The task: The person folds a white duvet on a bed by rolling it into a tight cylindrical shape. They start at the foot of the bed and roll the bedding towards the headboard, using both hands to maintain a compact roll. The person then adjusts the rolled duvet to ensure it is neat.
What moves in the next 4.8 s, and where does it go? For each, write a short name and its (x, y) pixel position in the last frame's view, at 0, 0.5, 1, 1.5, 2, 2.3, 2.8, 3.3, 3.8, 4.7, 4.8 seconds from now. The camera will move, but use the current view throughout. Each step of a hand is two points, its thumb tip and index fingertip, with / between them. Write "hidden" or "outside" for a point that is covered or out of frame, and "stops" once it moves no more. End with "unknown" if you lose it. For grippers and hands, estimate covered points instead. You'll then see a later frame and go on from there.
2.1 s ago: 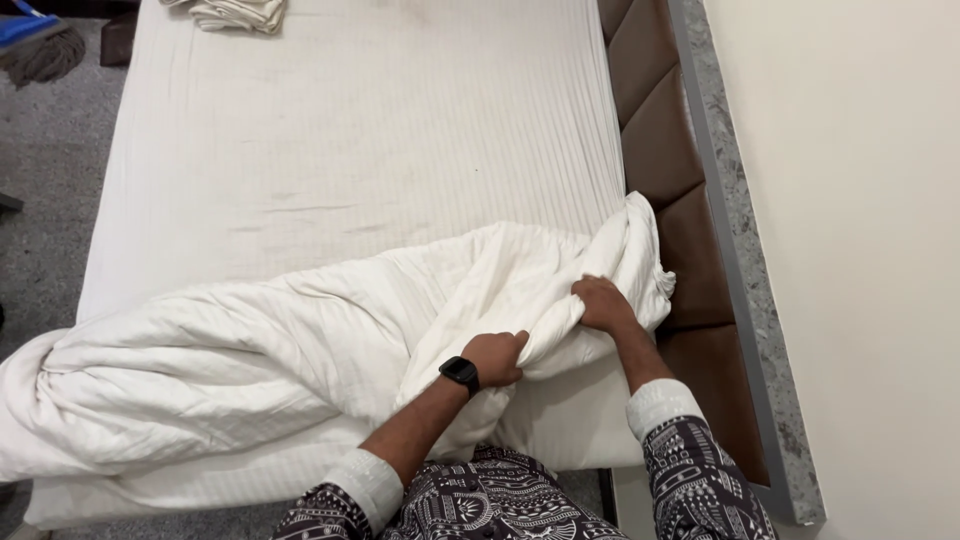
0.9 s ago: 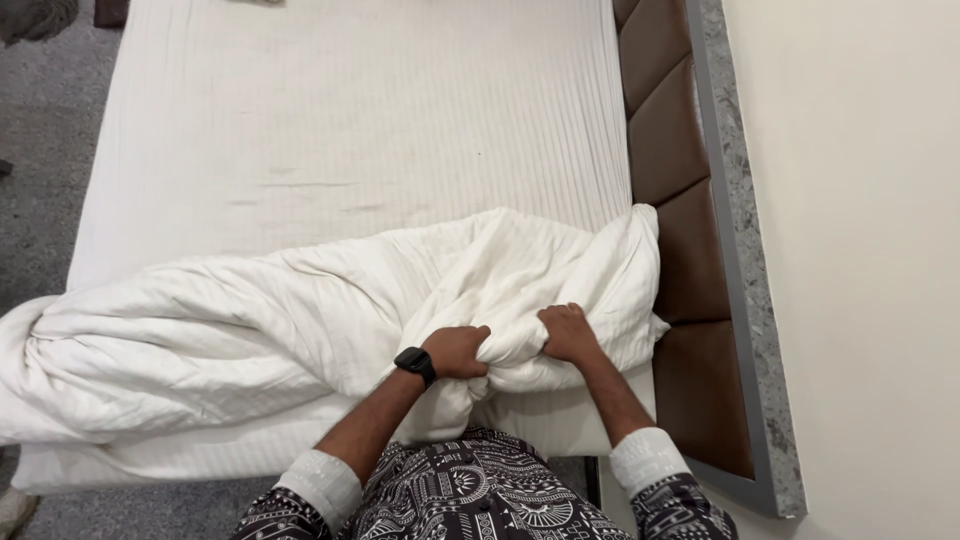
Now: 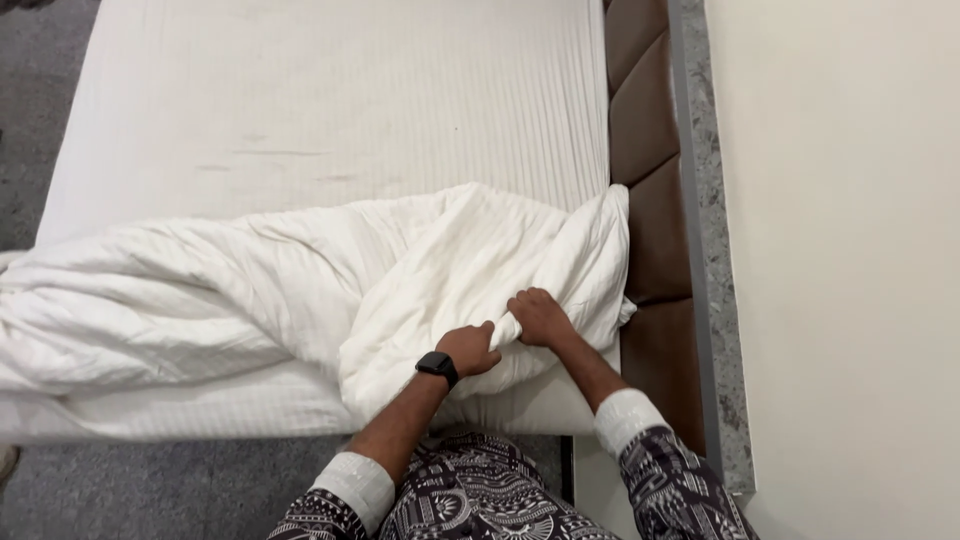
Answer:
white duvet: (333, 285) (308, 281) (307, 278) (310, 275) (300, 290) (302, 306) (303, 304) (308, 277) (321, 287) (303, 299) (300, 293)
left hand: (499, 351)/(482, 343) (481, 350)/(469, 339) (445, 359)/(438, 344) (414, 380)/(413, 360) (440, 384)/(432, 355) (466, 385)/(451, 365) (448, 415)/(435, 405) (454, 429)/(443, 414) (455, 415)/(445, 402) (467, 377)/(479, 330) (472, 376)/(472, 348)
right hand: (516, 323)/(519, 313) (507, 320)/(511, 321) (488, 332)/(493, 331) (468, 359)/(478, 362) (471, 362)/(479, 364) (474, 368)/(481, 370) (473, 392)/(466, 374) (517, 345)/(512, 321) (531, 341)/(532, 339) (486, 364)/(483, 354) (490, 369)/(487, 348)

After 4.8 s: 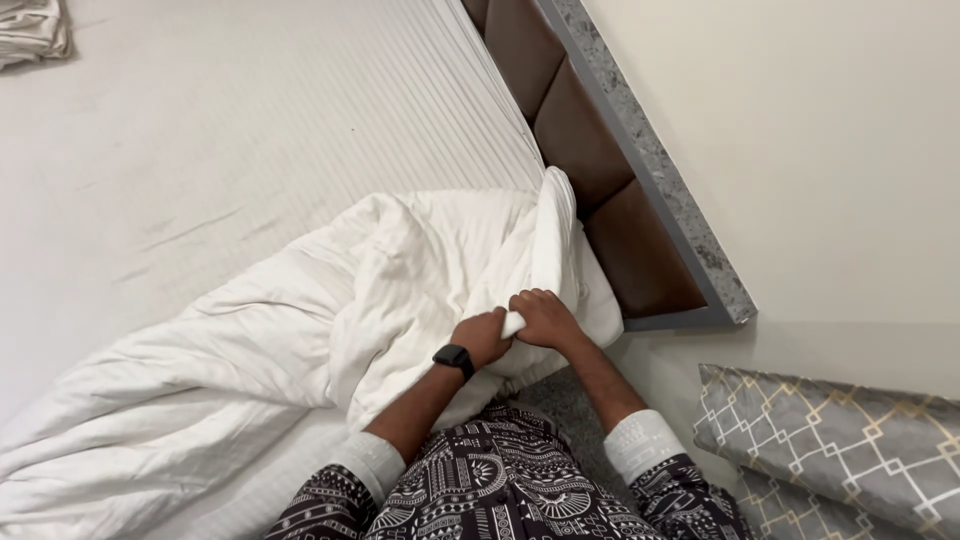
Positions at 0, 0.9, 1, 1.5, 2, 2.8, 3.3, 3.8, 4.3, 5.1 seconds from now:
white duvet: (318, 333) (307, 320) (316, 312) (323, 338) (331, 327) (331, 328) (332, 338) (329, 343) (326, 343) (320, 341)
left hand: (512, 342)/(499, 317) (486, 351)/(485, 328) (480, 367)/(481, 343) (502, 353)/(491, 308) (504, 348)/(497, 334) (488, 381)/(477, 350) (523, 342)/(500, 300) (514, 352)/(497, 337) (484, 375)/(490, 351) (504, 356)/(486, 337)
right hand: (526, 329)/(514, 312) (524, 298)/(529, 296) (536, 319)/(541, 314) (509, 323)/(519, 324) (537, 304)/(522, 269) (524, 337)/(538, 335) (520, 336)/(520, 322) (534, 316)/(533, 291) (535, 344)/(533, 329) (517, 346)/(504, 304)

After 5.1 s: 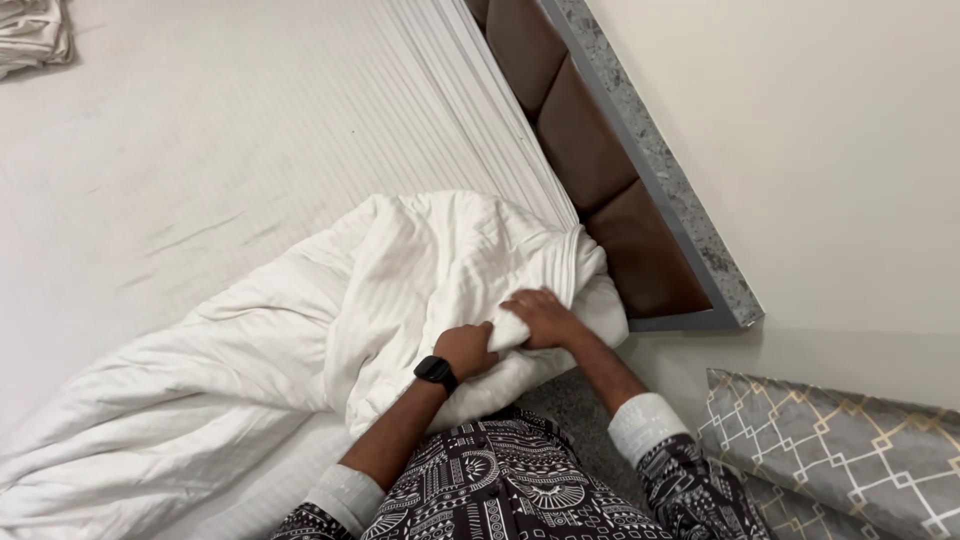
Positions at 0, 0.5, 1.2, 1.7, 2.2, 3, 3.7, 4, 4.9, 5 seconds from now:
white duvet: (318, 342) (317, 343) (324, 333) (320, 335) (319, 345) (313, 353) (305, 341) (304, 333) (248, 369) (235, 371)
left hand: (501, 357)/(484, 337) (493, 367)/(493, 342) (509, 355)/(495, 296) (488, 380)/(499, 356) (468, 335)/(474, 304) (482, 344)/(494, 288) (427, 292)/(429, 266) (422, 281)/(429, 260) (406, 391)/(349, 361) (398, 401)/(333, 375)
right hand: (515, 345)/(502, 303) (531, 328)/(529, 317) (512, 339)/(516, 319) (532, 322)/(527, 297) (574, 326)/(576, 326) (513, 341)/(522, 323) (518, 265)/(544, 225) (457, 353)/(456, 301) (450, 328)/(446, 309) (435, 323)/(432, 302)

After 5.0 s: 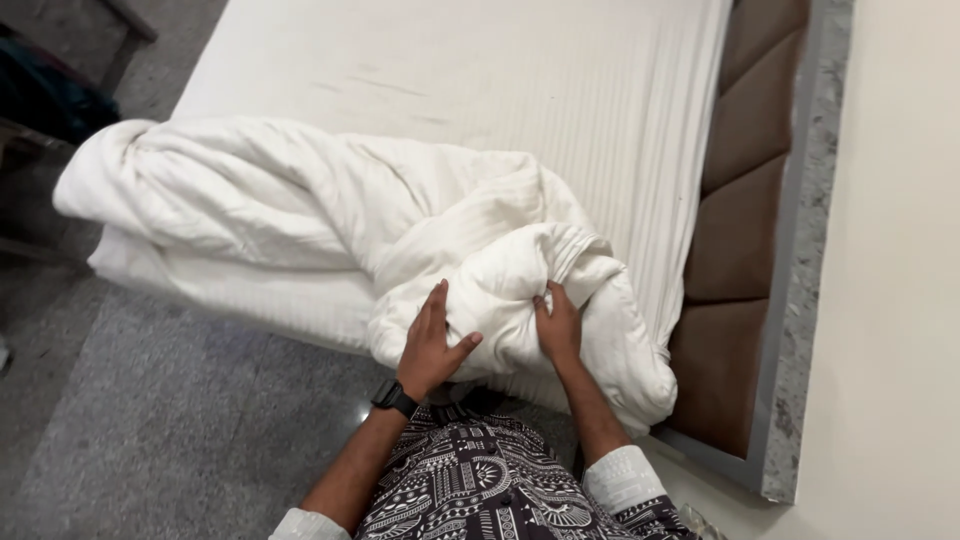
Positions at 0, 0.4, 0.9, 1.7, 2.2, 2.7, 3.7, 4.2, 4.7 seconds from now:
white duvet: (382, 228) (359, 219) (371, 213) (354, 208) (351, 216) (360, 205) stops
left hand: (482, 326)/(445, 276) (439, 302)/(415, 262) (453, 301)/(440, 242) (434, 303)/(427, 255) (461, 252)/(479, 229) (430, 330)/(470, 325) (438, 280)/(448, 245) (445, 305)/(421, 249) (467, 220)/(462, 203)
right hand: (536, 300)/(544, 284) (479, 306)/(514, 273) (451, 303)/(486, 273) (455, 284)/(461, 256) (446, 294)/(443, 270) (457, 292)/(443, 259) (443, 334)/(462, 277) (525, 253)/(540, 217) (453, 293)/(471, 240)

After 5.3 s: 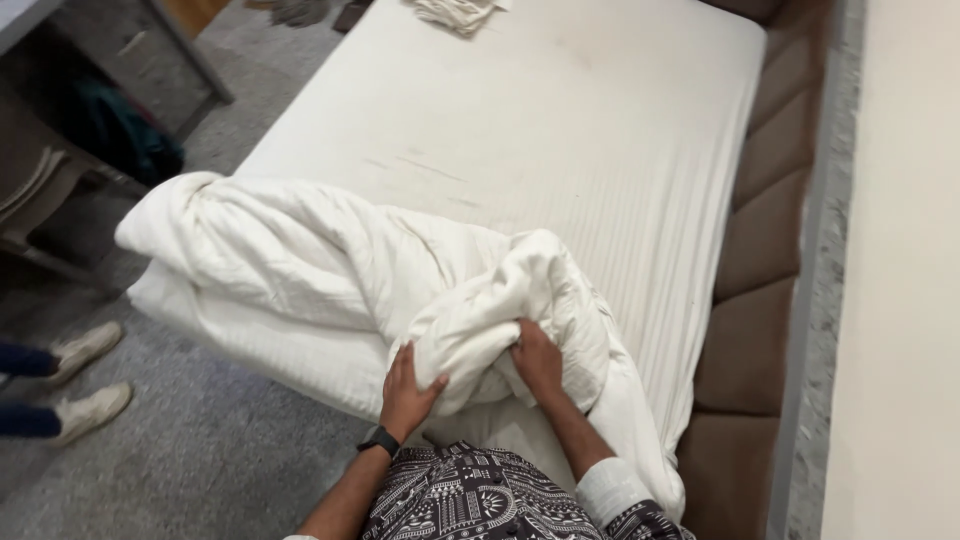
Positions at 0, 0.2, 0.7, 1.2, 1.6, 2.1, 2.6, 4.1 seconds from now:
white duvet: (408, 285) (409, 288) (389, 274) (415, 270) (416, 277) (381, 277) (399, 276) (404, 272)
left hand: (446, 372)/(411, 340) (428, 345)/(388, 342) (431, 252)/(422, 266) (420, 316)/(417, 323) (418, 380)/(421, 375) (385, 342)/(367, 314) (434, 342)/(440, 324) (442, 304)/(438, 302)
right hand: (515, 344)/(517, 324) (519, 308)/(525, 299) (449, 339)/(470, 313) (477, 327)/(494, 339) (529, 317)/(536, 319) (428, 338)/(444, 327) (467, 386)/(476, 378) (463, 352)/(471, 321)

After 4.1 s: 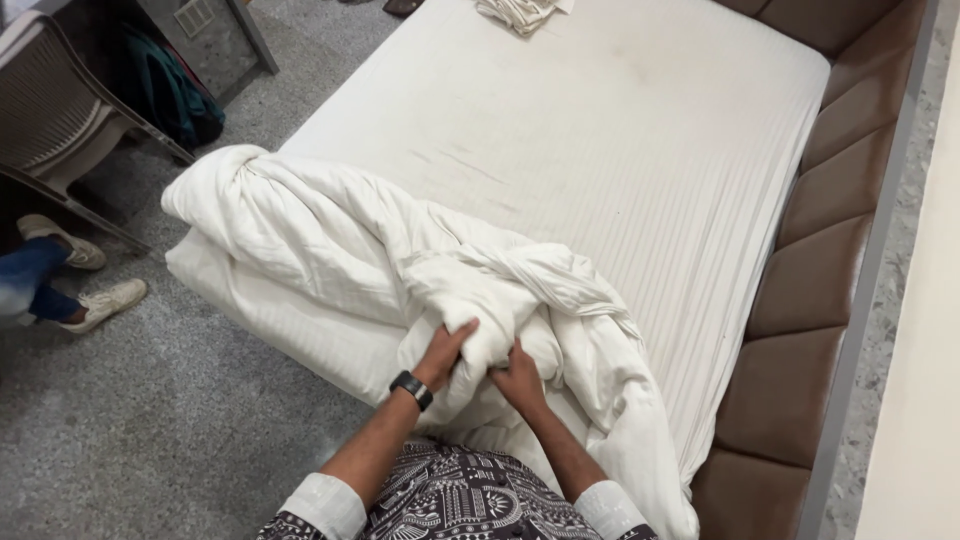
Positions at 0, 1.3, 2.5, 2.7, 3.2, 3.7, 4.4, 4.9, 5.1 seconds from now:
white duvet: (442, 285) (456, 280) (450, 256) (451, 269) (440, 285) (432, 279) (439, 277) (441, 267) (445, 275)
left hand: (479, 323)/(473, 319) (375, 210)/(385, 219) (496, 185)/(504, 188) (492, 218)/(499, 222) (526, 287)/(517, 284) (478, 377)/(479, 361) (497, 413)/(476, 397) (471, 389)/(459, 376) (433, 372)/(427, 362)
right hand: (491, 371)/(502, 340) (495, 383)/(510, 381) (416, 337)/(426, 343) (455, 338)/(468, 330) (487, 320)/(506, 318) (521, 291)/(531, 287) (583, 278)/(605, 268) (593, 260)/(616, 251) (550, 274)/(576, 266)

